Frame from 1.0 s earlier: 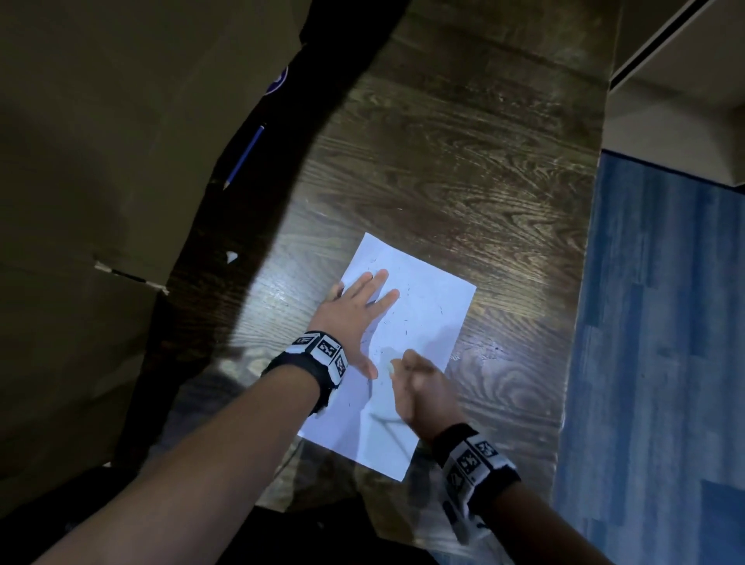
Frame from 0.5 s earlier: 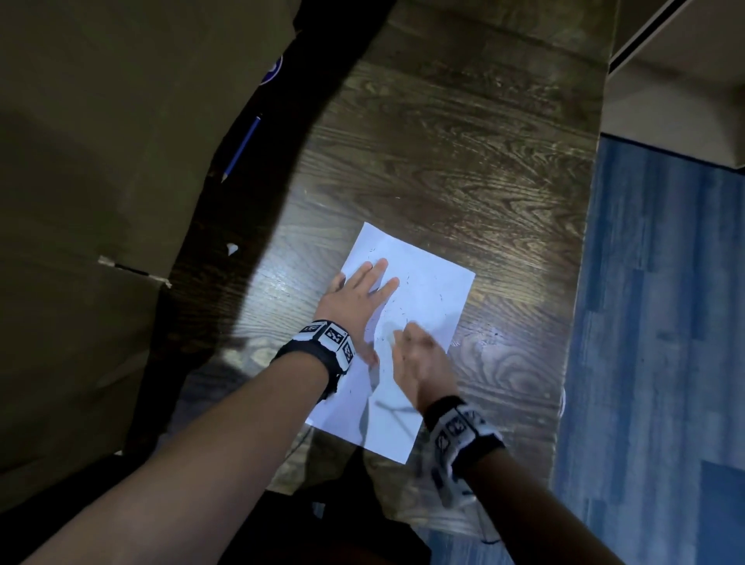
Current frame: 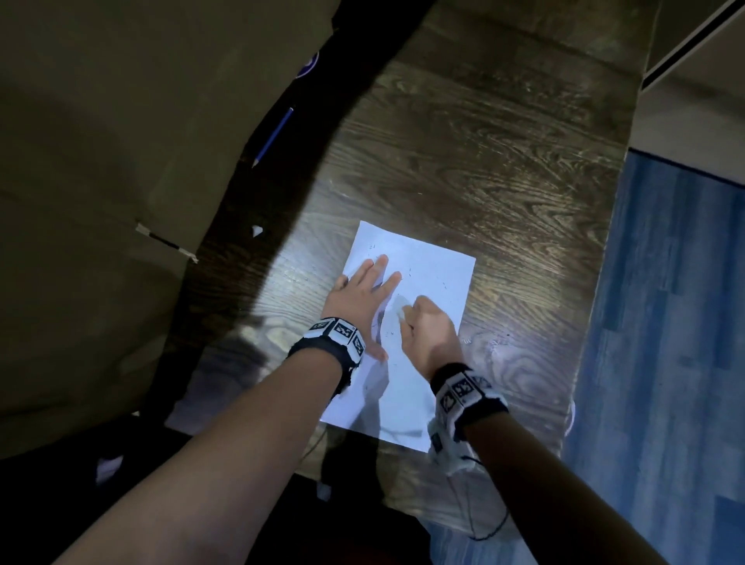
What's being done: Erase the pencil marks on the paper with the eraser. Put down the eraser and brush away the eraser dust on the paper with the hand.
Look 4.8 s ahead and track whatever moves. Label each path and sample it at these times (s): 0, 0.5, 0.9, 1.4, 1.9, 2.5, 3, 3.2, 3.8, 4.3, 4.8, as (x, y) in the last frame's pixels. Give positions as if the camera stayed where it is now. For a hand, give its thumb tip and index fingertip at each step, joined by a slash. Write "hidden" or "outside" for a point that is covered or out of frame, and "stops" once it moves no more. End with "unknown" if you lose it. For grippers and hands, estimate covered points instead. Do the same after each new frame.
white sheet of paper: (396, 335) (389, 333) (392, 320) (396, 312) (397, 308) (375, 342) (349, 347) (357, 335) (469, 355) (533, 395) (543, 404)
white eraser: (402, 313) (402, 290) (402, 278) (406, 255) (411, 257) (435, 316) (434, 236) (442, 235) stops
left hand: (385, 359)/(396, 272) (372, 358)/(389, 275) (387, 319)/(405, 235) (391, 312)/(408, 227) (388, 313)/(407, 227) (364, 343)/(400, 269) (359, 322)/(418, 306) (367, 319)/(429, 304) (449, 330)/(475, 301) (470, 391)/(492, 323) (499, 402)/(521, 331)
right hand: (411, 315)/(418, 324) (406, 294)/(410, 309) (409, 288)/(408, 297) (416, 265)/(411, 270) (416, 261)/(416, 272) (437, 324)/(436, 318) (446, 236)/(438, 228) (454, 242)/(453, 236) (504, 395)/(530, 371) (480, 362)/(501, 332) (554, 372)/(571, 350)

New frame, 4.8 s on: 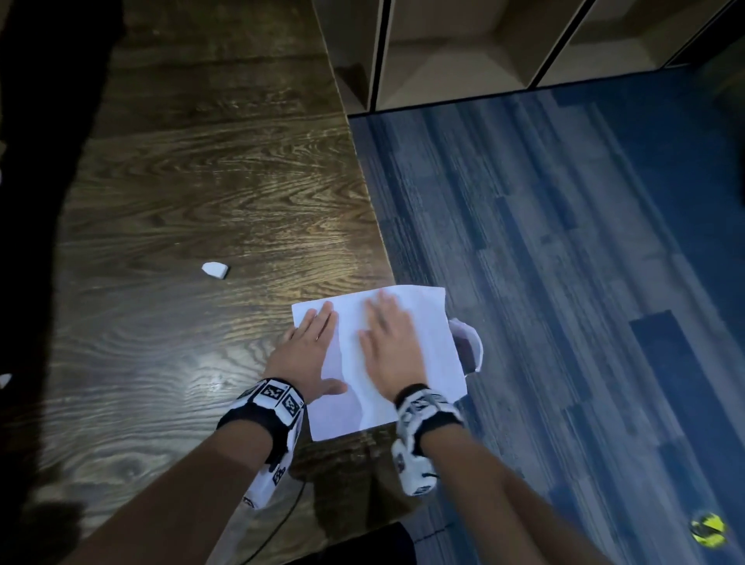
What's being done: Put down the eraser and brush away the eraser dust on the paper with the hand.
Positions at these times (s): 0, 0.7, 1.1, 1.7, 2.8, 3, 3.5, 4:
white sheet of paper: (382, 360) (381, 355) (380, 364) (360, 364) (368, 367) (364, 369) (352, 362) (352, 360)
left hand: (348, 383)/(332, 309) (366, 379)/(345, 306) (352, 387)/(337, 311) (316, 400)/(298, 321) (315, 399)/(306, 319) (313, 399)/(304, 319) (304, 399)/(285, 320) (304, 400)/(281, 323)
right hand: (369, 328)/(379, 299) (402, 337)/(405, 308) (360, 347)/(359, 314) (429, 335)/(442, 309) (358, 342)/(369, 310) (362, 360)/(361, 326) (367, 351)/(371, 318) (383, 339)/(388, 309)

